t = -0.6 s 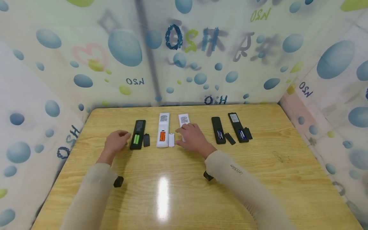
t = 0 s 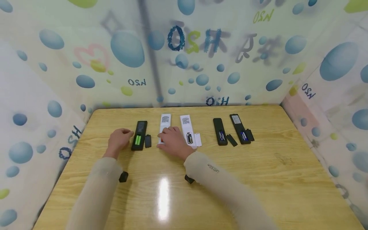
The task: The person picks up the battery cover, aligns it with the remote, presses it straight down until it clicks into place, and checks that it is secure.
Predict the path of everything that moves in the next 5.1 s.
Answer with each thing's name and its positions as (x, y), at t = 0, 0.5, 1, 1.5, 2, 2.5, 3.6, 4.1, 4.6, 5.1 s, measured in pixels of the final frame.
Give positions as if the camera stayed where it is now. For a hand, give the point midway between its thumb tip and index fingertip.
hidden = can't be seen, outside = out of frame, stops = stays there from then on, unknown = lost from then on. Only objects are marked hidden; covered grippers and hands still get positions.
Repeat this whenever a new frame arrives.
black remote with green batteries: (140, 135) (140, 135) (140, 135) (140, 136) (141, 135) (137, 133) (147, 137) (167, 140) (185, 143) (192, 143)
black battery cover: (148, 141) (148, 141) (148, 141) (149, 144) (149, 145) (149, 145) (173, 143) (192, 144) (209, 143) (210, 145)
left hand: (128, 131) (133, 130) (135, 130) (135, 131) (137, 130) (134, 126) (144, 129) (164, 131) (181, 134) (188, 136)
right hand: (154, 142) (147, 139) (143, 140) (144, 141) (144, 140) (144, 140) (168, 138) (187, 138) (205, 137) (206, 139)

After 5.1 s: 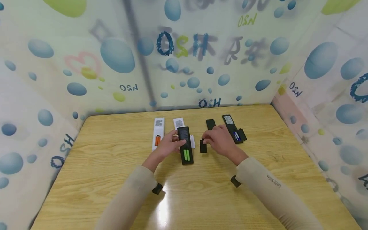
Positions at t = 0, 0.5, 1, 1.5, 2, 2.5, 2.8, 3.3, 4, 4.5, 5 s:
black battery cover: (203, 146) (199, 150) (190, 154) (189, 155) stops
right hand: (199, 140) (195, 144) (186, 150) (185, 150) (185, 152) (185, 151) (185, 151) (186, 150) (189, 147) stops

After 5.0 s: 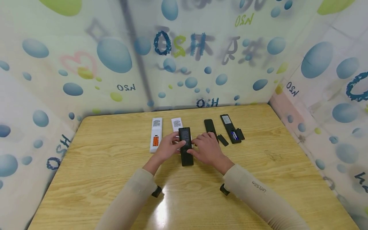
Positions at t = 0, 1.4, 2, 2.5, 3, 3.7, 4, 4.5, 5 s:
black remote with green batteries: (186, 146) (186, 147) (186, 147) (186, 147) (186, 147) (184, 146) (180, 145) (164, 144) (149, 144)
black battery cover: (187, 157) (187, 157) (187, 156) (187, 157) (187, 157) (185, 156) (181, 156) (166, 154) (152, 154)
left hand: (182, 137) (182, 137) (182, 137) (181, 137) (181, 138) (181, 137) (176, 137) (160, 134) (142, 132)
right hand: (187, 148) (186, 147) (187, 148) (186, 149) (186, 148) (185, 148) (183, 147) (180, 148) (175, 152)

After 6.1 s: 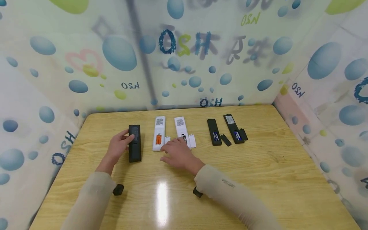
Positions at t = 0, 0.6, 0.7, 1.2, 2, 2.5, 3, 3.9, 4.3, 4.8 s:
left hand: (128, 131) (124, 132) (124, 133) (123, 135) (122, 133) (141, 129) (152, 129) (154, 130) stops
right hand: (158, 156) (152, 157) (152, 157) (154, 157) (158, 156) (167, 147) (166, 142) (165, 139) stops

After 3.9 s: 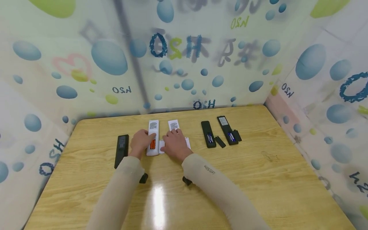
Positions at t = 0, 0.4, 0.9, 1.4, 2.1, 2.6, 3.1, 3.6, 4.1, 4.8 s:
white remote with orange batteries: (153, 137) (154, 137) (154, 137) (149, 136) (153, 138) (163, 142) (175, 144) (179, 144) stops
white battery cover: (162, 146) (162, 147) (162, 148) (161, 148) (167, 151) (181, 152) (192, 152) (195, 153) (196, 155) (184, 158)
left hand: (148, 134) (148, 134) (148, 135) (144, 131) (149, 133) (160, 137) (171, 139) (175, 141) stops
right hand: (159, 144) (159, 145) (159, 143) (157, 141) (163, 144) (177, 145) (188, 145) (191, 146) (192, 147) (180, 151)

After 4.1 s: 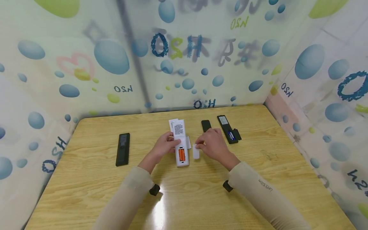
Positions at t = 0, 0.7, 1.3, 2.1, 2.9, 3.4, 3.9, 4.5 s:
white battery cover: (196, 151) (184, 155) stops
right hand: (192, 145) (180, 149) (179, 149) (179, 151) (181, 147) stops

